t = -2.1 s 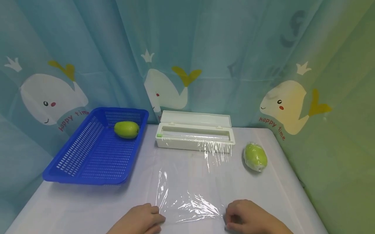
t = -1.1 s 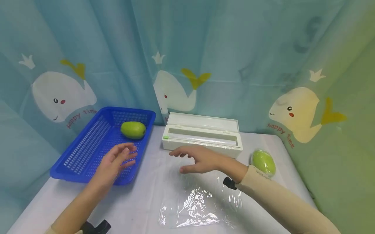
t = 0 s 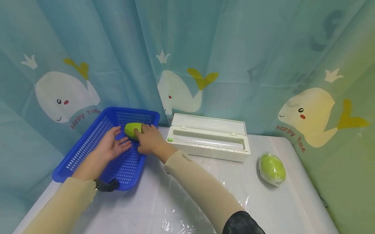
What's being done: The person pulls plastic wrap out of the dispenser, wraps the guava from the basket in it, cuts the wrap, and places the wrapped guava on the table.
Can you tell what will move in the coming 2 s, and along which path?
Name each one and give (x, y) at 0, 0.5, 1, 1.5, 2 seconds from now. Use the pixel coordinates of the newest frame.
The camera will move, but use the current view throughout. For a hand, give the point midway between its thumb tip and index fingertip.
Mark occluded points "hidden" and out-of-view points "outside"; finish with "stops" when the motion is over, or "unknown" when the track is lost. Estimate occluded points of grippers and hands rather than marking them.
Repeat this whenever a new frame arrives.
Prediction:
left hand: (118, 130) (120, 131) (124, 129) (130, 130) unknown

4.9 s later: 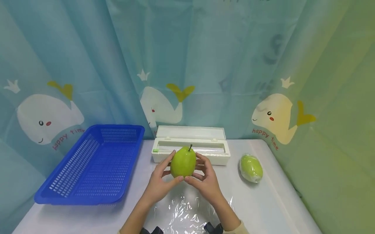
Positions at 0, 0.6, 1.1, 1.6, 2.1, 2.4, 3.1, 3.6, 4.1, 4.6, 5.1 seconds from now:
green guava: (183, 163) (188, 171) (191, 182) (191, 186) stops
left hand: (179, 164) (185, 172) (189, 187) (190, 190) (190, 191) (190, 191) (188, 187) (177, 176) (163, 196) (155, 224) outside
right hand: (190, 166) (199, 166) (198, 181) (197, 187) (195, 189) (195, 188) (198, 184) (208, 175) (214, 178) (222, 213) (229, 231)

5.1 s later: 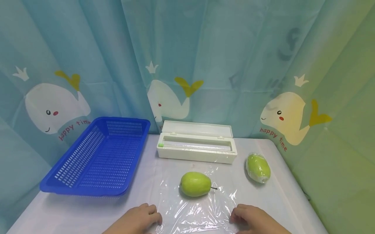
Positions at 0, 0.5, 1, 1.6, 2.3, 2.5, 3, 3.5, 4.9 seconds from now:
clear plastic wrap sheet: (196, 201) (196, 201) (198, 201) (198, 200) (199, 199) (198, 199) (198, 196) (196, 184) (197, 179)
left hand: outside (156, 233) (153, 226) (157, 233) (169, 233) outside (157, 223) (154, 199) (172, 183)
right hand: (234, 231) outside (240, 231) (240, 215) (239, 210) (239, 209) (241, 207) (236, 195) (222, 168)

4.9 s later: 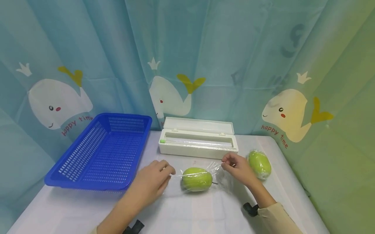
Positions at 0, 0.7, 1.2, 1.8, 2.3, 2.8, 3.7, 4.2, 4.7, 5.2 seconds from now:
green guava: (197, 179) (196, 177) (196, 176) (196, 177) (196, 177) (196, 175) (197, 174) (197, 172) stops
left hand: (174, 179) (199, 187) (198, 183) (197, 181) (197, 177) (198, 177) (197, 175) stops
right hand: (223, 164) (225, 162) (213, 176) (199, 181) (199, 179) (200, 180) (200, 178) (202, 176) stops

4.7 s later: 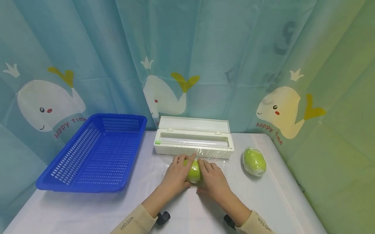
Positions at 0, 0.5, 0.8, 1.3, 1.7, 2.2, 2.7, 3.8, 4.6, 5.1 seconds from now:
clear plastic wrap sheet: (195, 170) (195, 169) (196, 169) (196, 169) (190, 169) (190, 167) (189, 167) (189, 166) (187, 167) (194, 167)
left hand: (193, 170) (192, 172) (192, 171) (191, 171) (189, 171) (186, 169) (181, 170) (183, 155) (182, 157) (190, 158)
right hand: (198, 176) (199, 174) (200, 172) (200, 169) (191, 171) (193, 168) (194, 166) (191, 166) (191, 164) (204, 166)

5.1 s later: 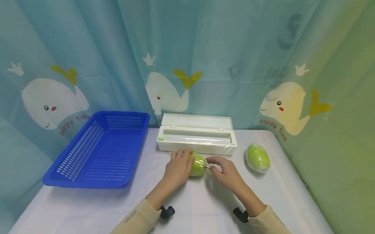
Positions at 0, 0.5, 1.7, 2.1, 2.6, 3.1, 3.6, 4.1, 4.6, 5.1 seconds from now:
green guava: (193, 164) (194, 165) (195, 164) (193, 163) (196, 164) (197, 163) (197, 164) (195, 160) (194, 156) (194, 156)
clear plastic wrap sheet: (197, 164) (198, 165) (196, 163) (196, 163) (198, 164) (198, 163) (197, 164) (195, 160) (194, 156) (191, 157)
left hand: (193, 155) (198, 157) (204, 161) (204, 165) (206, 166) (205, 162) (200, 163) (196, 162) (193, 158) (184, 158)
right hand: (207, 163) (204, 163) (208, 162) (205, 169) (206, 164) (203, 164) (201, 168) (198, 165) (197, 159) (197, 159)

